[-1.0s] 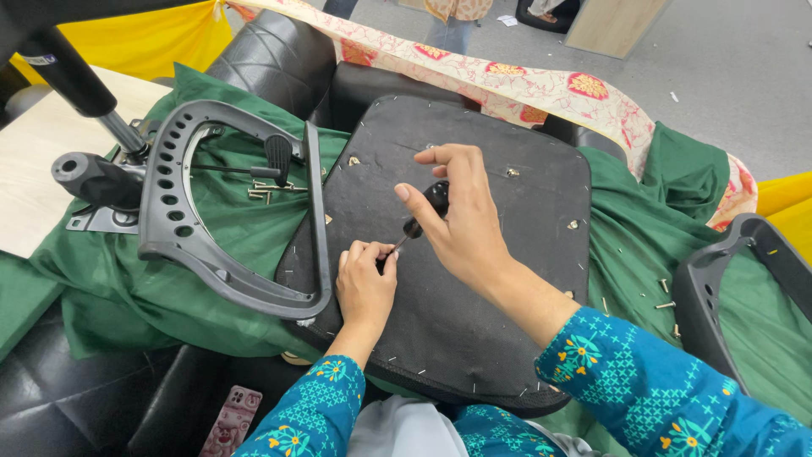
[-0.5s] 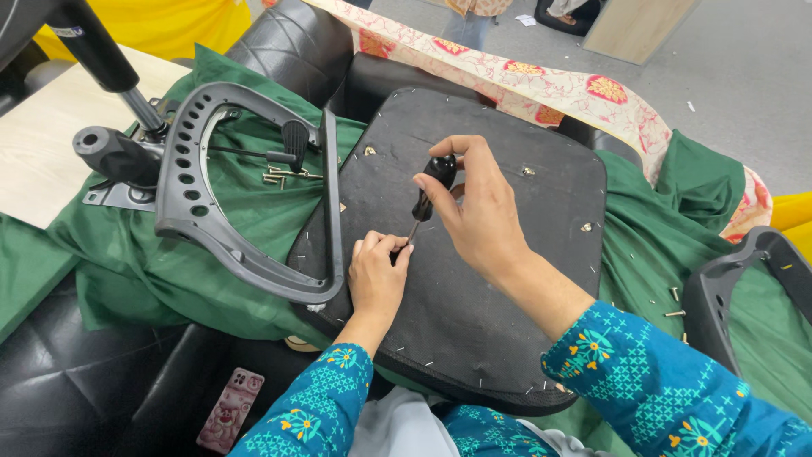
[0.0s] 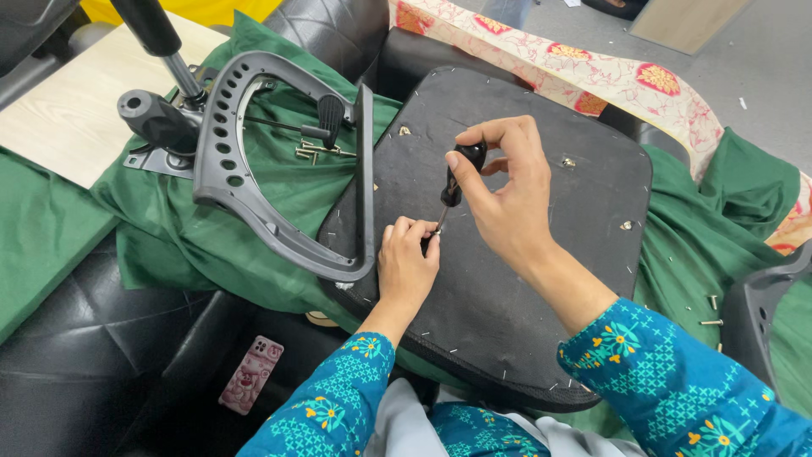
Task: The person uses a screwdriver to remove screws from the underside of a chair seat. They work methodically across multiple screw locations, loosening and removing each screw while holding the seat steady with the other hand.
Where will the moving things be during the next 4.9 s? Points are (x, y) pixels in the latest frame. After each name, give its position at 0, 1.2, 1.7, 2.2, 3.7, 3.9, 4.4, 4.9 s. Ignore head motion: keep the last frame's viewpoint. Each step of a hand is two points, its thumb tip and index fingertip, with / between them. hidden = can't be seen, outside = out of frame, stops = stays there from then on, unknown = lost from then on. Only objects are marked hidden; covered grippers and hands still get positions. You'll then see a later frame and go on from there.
black-handled screwdriver: (458, 180) (471, 199) (477, 204) (480, 201) (469, 204) (475, 198) stops
right hand: (453, 157)/(465, 140) (462, 185)/(474, 159) (470, 185)/(482, 163) (477, 192)/(483, 168) (467, 191)/(466, 170) (483, 188)/(482, 166) stops

